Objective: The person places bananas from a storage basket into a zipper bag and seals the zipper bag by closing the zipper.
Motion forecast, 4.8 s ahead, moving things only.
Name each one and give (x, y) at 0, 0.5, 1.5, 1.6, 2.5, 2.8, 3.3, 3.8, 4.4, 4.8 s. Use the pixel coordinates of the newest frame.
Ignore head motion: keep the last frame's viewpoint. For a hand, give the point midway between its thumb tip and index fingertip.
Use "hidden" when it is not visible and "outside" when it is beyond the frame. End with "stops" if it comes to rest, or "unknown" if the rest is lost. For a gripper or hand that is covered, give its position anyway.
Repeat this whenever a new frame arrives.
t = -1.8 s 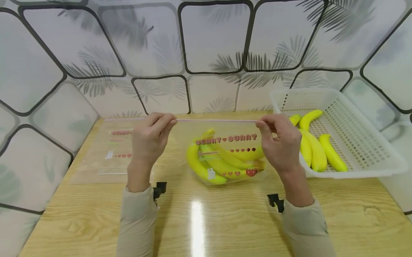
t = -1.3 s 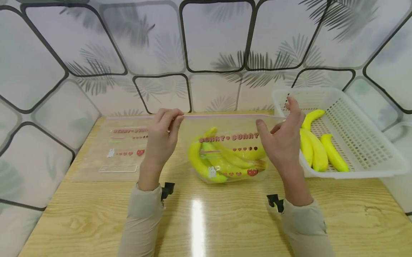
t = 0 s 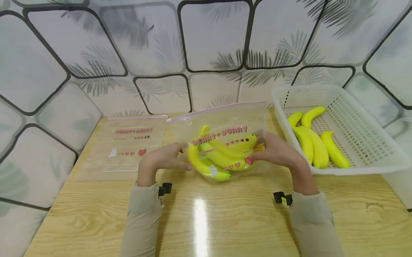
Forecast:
zipper bag filled with bananas: (221, 143) (230, 129) (228, 112) (227, 113) (222, 113) (221, 112) (225, 115) (221, 115) (219, 112) (222, 119)
left hand: (193, 159) (202, 143) (198, 116) (201, 121) (202, 123) (200, 124) (202, 124) (199, 123) (201, 128) (198, 130)
right hand: (248, 148) (252, 141) (252, 124) (251, 125) (243, 128) (245, 123) (250, 121) (247, 128) (244, 127) (243, 129)

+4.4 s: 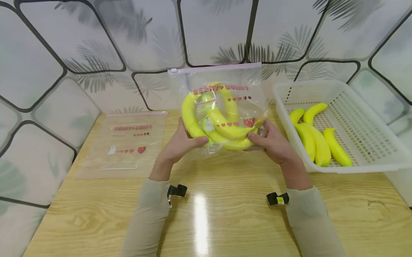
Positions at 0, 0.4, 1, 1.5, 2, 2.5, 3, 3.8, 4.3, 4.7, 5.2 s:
zipper bag filled with bananas: (220, 109) (223, 116) (223, 132) stops
left hand: (202, 126) (199, 127) (200, 137) (200, 137) (198, 139) (192, 138) (189, 142) (191, 144) (191, 150) stops
right hand: (246, 124) (245, 126) (245, 138) (252, 132) (251, 141) (254, 140) (257, 142) (260, 139) stops

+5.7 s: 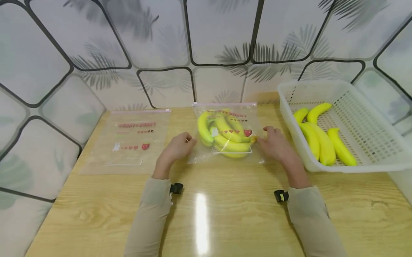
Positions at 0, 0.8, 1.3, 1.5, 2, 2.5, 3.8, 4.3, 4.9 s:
empty clear zipper bag: (129, 141) (129, 141) (129, 141) (129, 141) (129, 142) (131, 143) (139, 144) (141, 146) (141, 141)
left hand: (194, 142) (202, 138) (190, 136) (165, 137) (128, 150) (131, 154) (132, 166) (131, 170) (123, 170)
right hand: (261, 133) (253, 135) (250, 133) (234, 137) (149, 177) (146, 178) (152, 171) (156, 165) (154, 165)

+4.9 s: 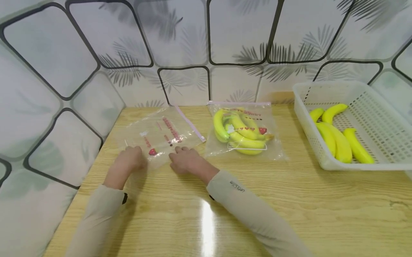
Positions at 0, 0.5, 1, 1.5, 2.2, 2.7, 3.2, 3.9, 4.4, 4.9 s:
left hand: (142, 162) (143, 160) (138, 153) (144, 153) (144, 152) (157, 146) (185, 147) (180, 149) (178, 143) (184, 143)
right hand: (171, 159) (170, 162) (166, 170) (167, 172) (168, 166) (183, 157) (202, 135) (206, 133) (205, 136) (205, 138)

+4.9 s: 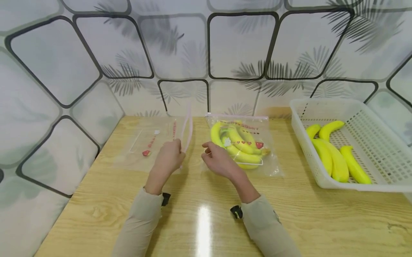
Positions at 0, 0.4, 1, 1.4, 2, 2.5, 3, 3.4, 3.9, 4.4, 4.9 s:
empty clear zipper bag: (156, 143) (167, 143) (178, 143) (184, 143) (181, 141) (182, 138) (189, 139) (196, 139) (202, 138) stops
left hand: (180, 153) (190, 156) (200, 158) (205, 146) (210, 142) (206, 139) (190, 129) (190, 127) (200, 125) (203, 123) (210, 125)
right hand: (202, 149) (204, 146) (210, 147) (216, 145) (218, 145) (219, 143) (222, 140) (228, 139) (234, 138) (239, 137) (239, 138)

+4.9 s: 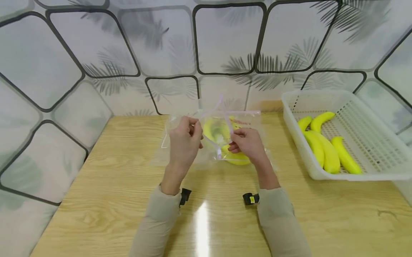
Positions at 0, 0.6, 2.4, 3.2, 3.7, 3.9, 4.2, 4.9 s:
large yellow banana: (330, 151) (330, 151) (325, 146) (329, 127) (302, 119) (268, 125) (256, 132) (244, 139)
left hand: (200, 123) (209, 122) (205, 121) (204, 120) (205, 121) (204, 123) stops
right hand: (231, 134) (236, 134) (328, 153) (335, 128) (303, 121) (268, 128) (253, 135) (242, 140)

